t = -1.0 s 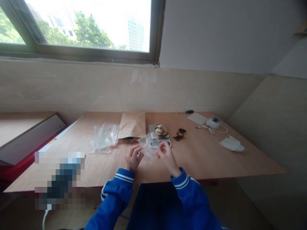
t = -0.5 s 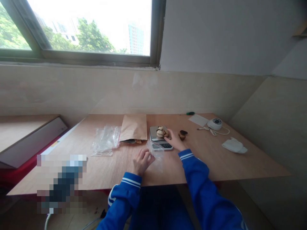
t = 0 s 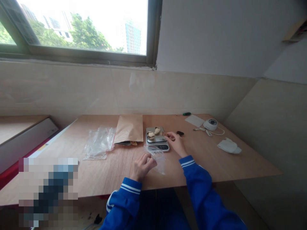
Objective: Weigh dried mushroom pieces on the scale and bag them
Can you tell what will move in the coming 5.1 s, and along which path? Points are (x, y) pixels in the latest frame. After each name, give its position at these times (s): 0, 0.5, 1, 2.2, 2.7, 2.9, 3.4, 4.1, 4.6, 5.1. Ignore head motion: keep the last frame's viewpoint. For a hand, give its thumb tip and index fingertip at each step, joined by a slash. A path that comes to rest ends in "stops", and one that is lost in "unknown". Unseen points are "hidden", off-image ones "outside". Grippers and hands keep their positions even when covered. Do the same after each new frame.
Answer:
clear zip bag: (156, 158) (156, 162) (152, 157) (152, 152) (152, 154) (152, 153) (150, 155) (150, 158) (149, 159) (152, 160)
brownish dried mushroom piece: (165, 138) (154, 156) (154, 160) (153, 157) (151, 157) (151, 157) (151, 159) (150, 162) (151, 164) (156, 165)
pale dried mushroom piece: (151, 135) (151, 135) (151, 135) (151, 135) (151, 135) (155, 130) (148, 146) (150, 144) (142, 152) (148, 151)
left hand: (152, 158)/(152, 162) (152, 161)/(153, 163) (150, 158)/(151, 158) (140, 151)/(142, 148) (139, 153)/(142, 149) (139, 153)/(142, 149) (138, 152)/(140, 150) (137, 149)/(136, 148) (135, 150)/(135, 149) (140, 149)/(140, 150)
right hand: (166, 136)/(166, 135) (157, 151)/(161, 156) (157, 161)/(156, 158) (167, 144)/(162, 144) (151, 139)/(148, 136) (155, 135)/(154, 131) (150, 143)/(147, 146) (154, 141)/(155, 142) (144, 157)/(141, 147) (148, 156)/(146, 147)

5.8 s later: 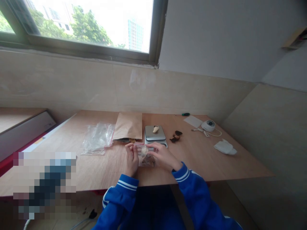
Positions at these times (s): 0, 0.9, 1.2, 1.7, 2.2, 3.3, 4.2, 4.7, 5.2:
clear zip bag: (146, 157) (148, 158) (150, 159) (149, 157) (146, 158) (142, 160) (145, 155) (147, 155) (154, 155)
pale dried mushroom piece: (144, 152) (145, 159) (146, 161) (144, 157) (143, 155) hidden hidden hidden hidden
pale dried mushroom piece: (156, 129) (155, 129) (157, 130) (150, 143) (146, 145) hidden hidden hidden hidden
left hand: (135, 147)/(134, 146) (137, 147)/(136, 145) (139, 147)/(140, 146) (137, 144)/(139, 144) (135, 144)/(137, 143) (132, 144)/(134, 143) (128, 144)/(129, 145) (133, 143)/(134, 147) (142, 145)/(142, 146)
right hand: (148, 153)/(145, 146) (156, 128)/(158, 126) (156, 130)/(161, 127) (151, 146)/(151, 139) (146, 149)/(149, 143) (135, 154)/(134, 153) (157, 145)/(154, 147) (159, 150)/(157, 150) (169, 147)/(165, 147)

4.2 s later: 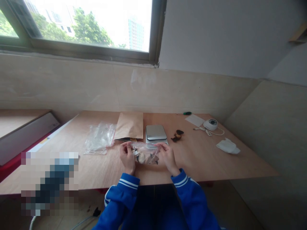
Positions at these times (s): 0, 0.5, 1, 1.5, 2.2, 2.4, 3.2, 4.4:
clear zip bag: (146, 154) (148, 155) (156, 155) stops
left hand: (129, 143)/(130, 144) (134, 143)/(135, 146) (143, 144)/(143, 146) (144, 145)/(143, 147) (146, 145)/(145, 145) (147, 147)/(147, 146) (147, 147)/(147, 147) (150, 149)/(149, 149)
right hand: (157, 144)/(154, 146) (160, 149)/(158, 149) (170, 146)/(166, 146) (171, 147)/(169, 146) (173, 146)/(170, 146) (169, 147)/(167, 146) (169, 148)/(168, 148) (164, 150)/(163, 149)

